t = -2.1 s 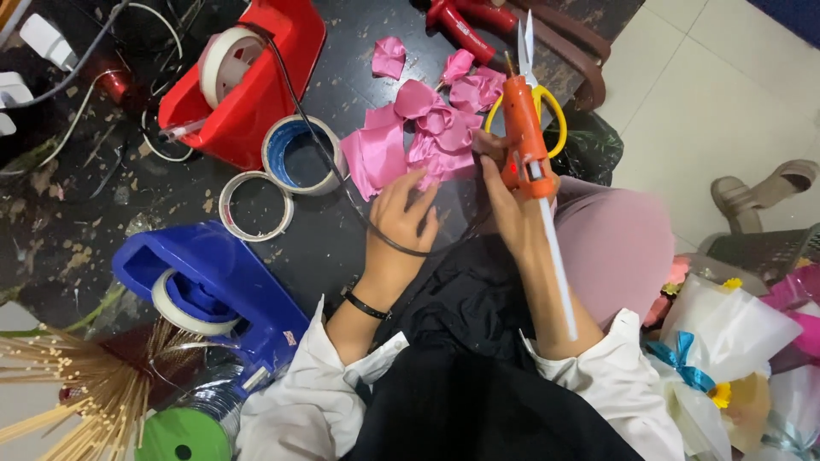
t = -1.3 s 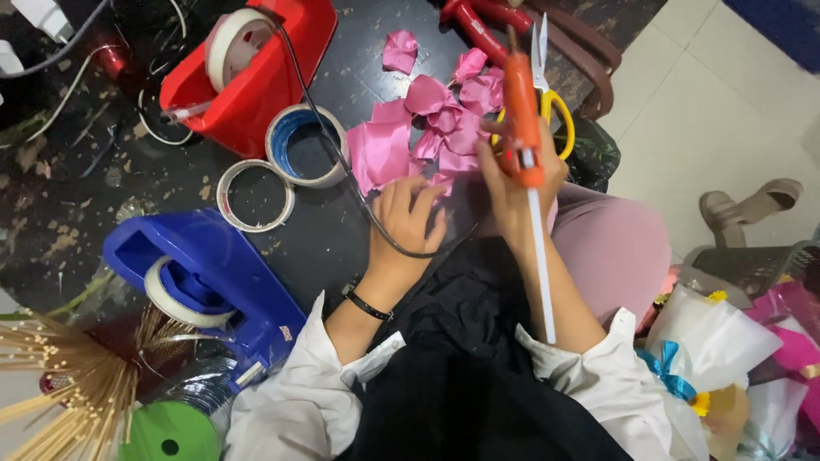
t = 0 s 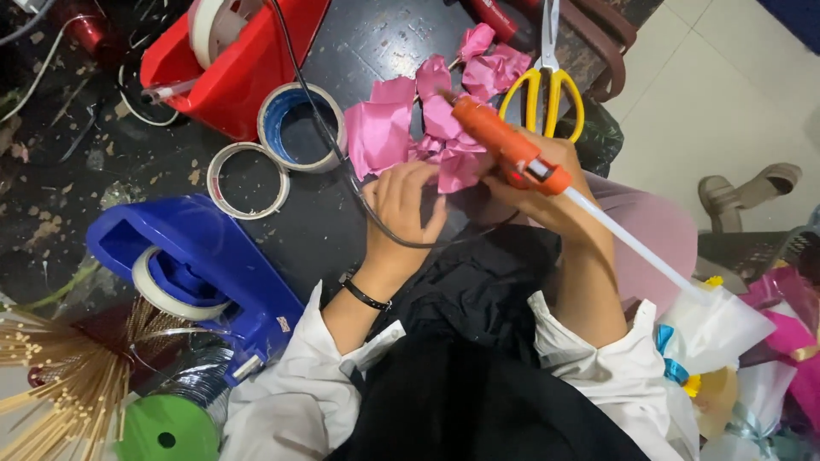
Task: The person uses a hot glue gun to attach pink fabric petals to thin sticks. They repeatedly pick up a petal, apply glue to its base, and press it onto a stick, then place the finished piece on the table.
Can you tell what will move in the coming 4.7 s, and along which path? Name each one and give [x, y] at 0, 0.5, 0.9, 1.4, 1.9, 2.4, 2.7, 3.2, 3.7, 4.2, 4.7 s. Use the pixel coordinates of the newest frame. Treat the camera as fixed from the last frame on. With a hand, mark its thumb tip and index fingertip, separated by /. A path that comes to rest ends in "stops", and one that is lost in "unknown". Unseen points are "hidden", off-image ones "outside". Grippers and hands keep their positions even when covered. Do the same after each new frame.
orange hot glue gun: [506, 143] [509, 134] [492, 132] [460, 130] [480, 118] [500, 123] [596, 74] [469, 116] [591, 87] [599, 128] [561, 178]
left hand: [440, 193]/[437, 170] [440, 191]/[444, 166] [433, 187]/[435, 174] [435, 191]/[434, 176] [442, 193]/[444, 182] [439, 192]/[441, 181] [432, 192]/[431, 172] [437, 196]/[425, 159] [432, 190]/[420, 160] [393, 170]/[394, 135] [391, 159]/[394, 145]
right hand: [482, 180]/[490, 164] [492, 178]/[501, 153] [475, 170]/[491, 149] [459, 161]/[468, 147] [465, 168]/[485, 138] [478, 175]/[492, 127] [520, 111]/[549, 91] [462, 132]/[474, 122] [527, 96]/[544, 95] [545, 131]/[510, 138] [506, 185]/[486, 196]

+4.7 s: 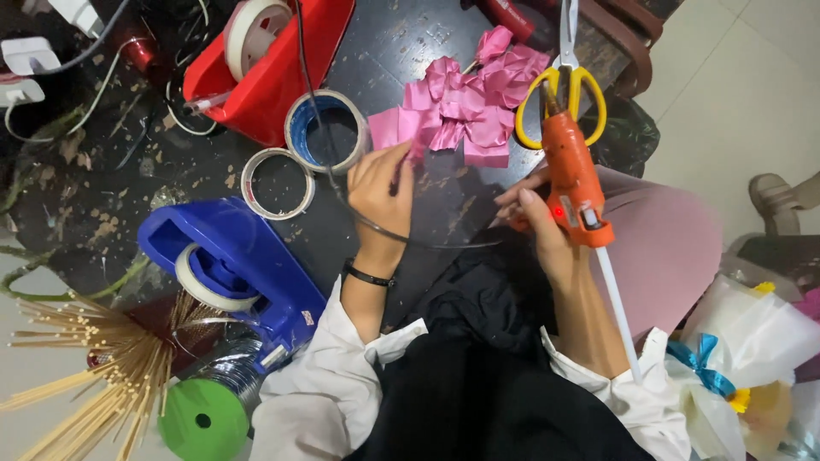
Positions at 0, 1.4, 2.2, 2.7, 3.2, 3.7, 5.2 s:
orange hot glue gun: [575, 177] [523, 199] [493, 208] [504, 207] [499, 210] [487, 209] [535, 192]
pink satin ribbon piece: [407, 132] [427, 161] [428, 164] [433, 164] [430, 165] [426, 166] [451, 178]
left hand: [409, 161]/[410, 148] [406, 172]/[412, 155] [409, 169]/[417, 155] [407, 170]/[415, 155] [402, 170]/[409, 155] [406, 167]/[417, 151] [426, 173]/[434, 161]
right hand: [519, 184]/[501, 196] [500, 214]/[499, 209] [474, 220]/[480, 218] [484, 217]/[487, 214] [480, 219]/[483, 219] [465, 217]/[474, 219] [486, 193]/[506, 193]

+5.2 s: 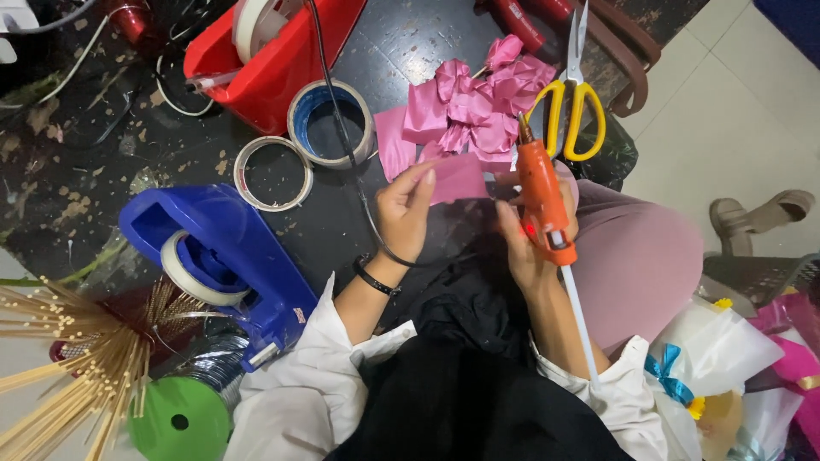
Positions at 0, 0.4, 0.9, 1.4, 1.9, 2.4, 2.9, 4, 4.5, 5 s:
orange hot glue gun: [543, 199] [547, 180] [507, 193] [497, 188] [518, 178] [515, 166] [510, 167] [547, 175] [524, 207] [508, 208]
pink satin ribbon piece: [456, 179] [470, 189] [456, 190] [450, 181] [445, 182] [448, 186] [449, 183] [492, 208] [428, 145] [424, 148]
left hand: [431, 172]/[439, 161] [451, 178]/[461, 168] [448, 174]/[457, 164] [448, 175]/[453, 162] [461, 178]/[457, 167] [465, 182]/[458, 177] [461, 176]/[455, 176] [476, 204]/[474, 197] [424, 168]/[411, 167] [418, 170]/[402, 171]
right hand: [494, 196]/[514, 198] [495, 177]/[523, 185] [470, 182]/[490, 188] [470, 181]/[491, 182] [480, 186]/[503, 184] [467, 179]/[492, 175] [463, 183]/[486, 175] [485, 183]/[513, 177] [500, 216]/[500, 221] [493, 217]/[497, 227]

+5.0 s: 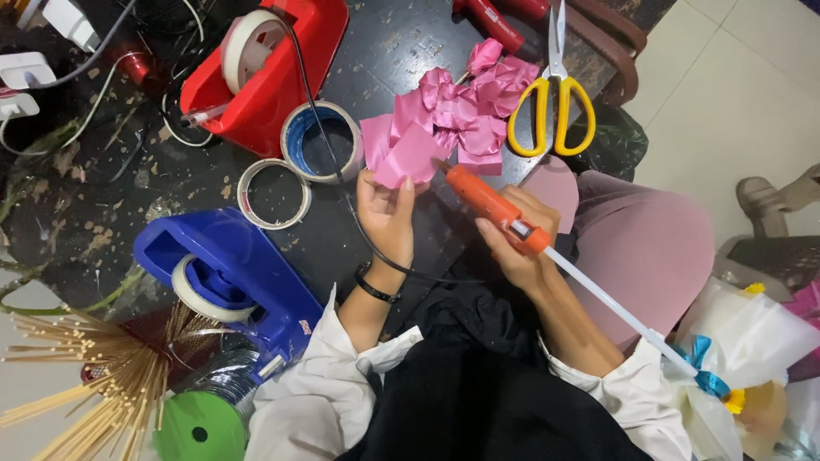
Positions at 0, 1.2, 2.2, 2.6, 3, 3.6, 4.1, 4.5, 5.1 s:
orange hot glue gun: [496, 209] [547, 190] [519, 182] [520, 182] [513, 190] [502, 186] [503, 193] stops
pink satin ribbon piece: [411, 156] [450, 177] [455, 174] [453, 173] [449, 173] stops
left hand: [407, 178]/[393, 181] [434, 189]/[416, 177] [449, 193]/[437, 172] [444, 189]/[440, 177] [445, 186]/[439, 175] [447, 187]/[439, 171] [445, 186]/[440, 175] stops
right hand: [481, 218]/[488, 228] [487, 195]/[512, 201] [468, 190]/[490, 190] [469, 188]/[495, 187] [480, 187]/[497, 181] [472, 188]/[489, 185] [481, 187]/[500, 194] [476, 186]/[492, 188] [472, 189]/[494, 195]

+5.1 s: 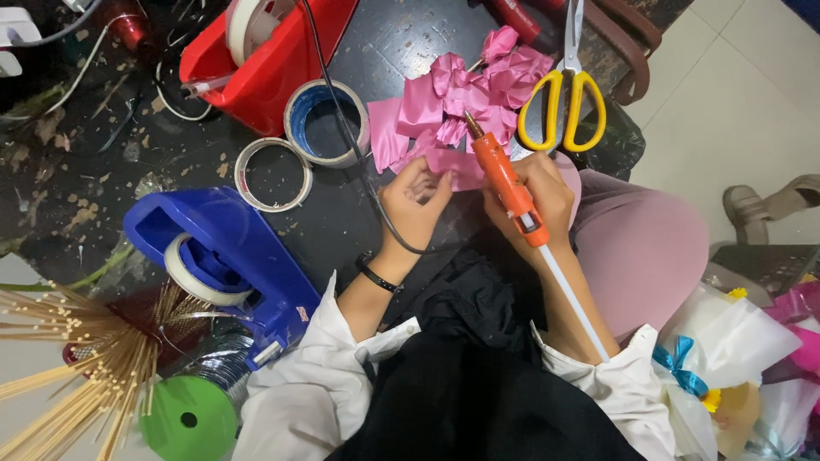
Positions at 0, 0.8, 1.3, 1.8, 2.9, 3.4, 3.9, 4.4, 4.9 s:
orange hot glue gun: [509, 188] [496, 184] [497, 182] [544, 165] [527, 157] [524, 155] [527, 156] [525, 158] [547, 156]
pink satin ribbon piece: [455, 168] [464, 181] [463, 185] [461, 166] [460, 170] [457, 173] [456, 173] [449, 177] [473, 160]
left hand: [450, 174]/[443, 167] [464, 190]/[463, 172] [471, 196]/[461, 163] [466, 188]/[447, 158] [475, 190]/[455, 150] [474, 193]/[456, 150] [471, 190]/[455, 151] [470, 186]/[453, 153] [466, 185]/[438, 138]
right hand: [482, 181]/[504, 188] [484, 172]/[499, 186] [482, 174]/[500, 183] [497, 172]/[522, 167] [477, 179]/[504, 167] [472, 181]/[502, 165] [473, 175]/[501, 167] [478, 170]/[500, 162] [488, 170]/[511, 168]

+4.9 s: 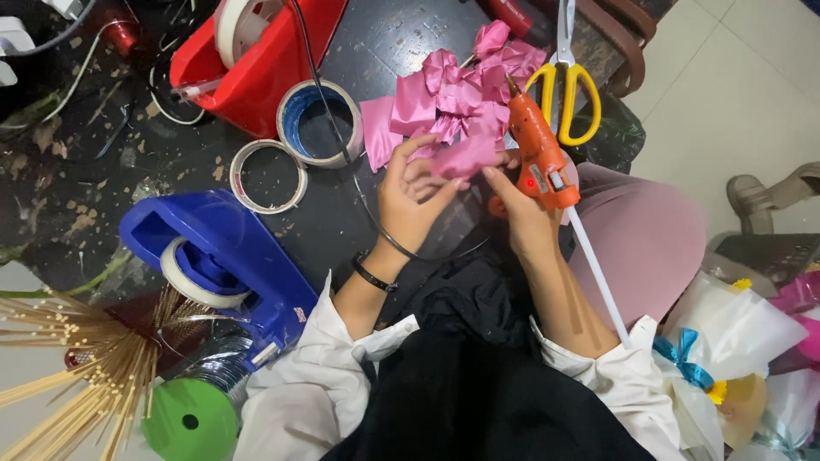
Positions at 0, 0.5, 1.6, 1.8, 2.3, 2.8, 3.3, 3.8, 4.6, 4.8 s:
orange hot glue gun: [541, 150] [539, 146] [551, 181] [516, 196] [504, 195] [507, 194] [544, 182] [539, 173] [525, 177] [521, 179]
pink satin ribbon piece: [466, 156] [469, 170] [444, 159] [438, 156] [434, 158] [435, 156] [462, 178] [477, 203] stops
left hand: [460, 181]/[430, 135] [466, 189]/[453, 155] [420, 160]/[418, 154] [418, 161]/[417, 155] [423, 160]/[424, 151] [421, 161]/[420, 150] [439, 170]/[438, 156] [465, 186]/[472, 178] [461, 182]/[468, 166] [462, 183]/[471, 173]
right hand: [481, 165]/[505, 163] [472, 168]/[506, 163] [537, 194]/[518, 187] [489, 212]/[490, 200] [482, 199]/[485, 205] [482, 198]/[488, 205] [500, 191]/[512, 186] [481, 183]/[504, 186] [484, 196]/[498, 193] [484, 196]/[498, 194]

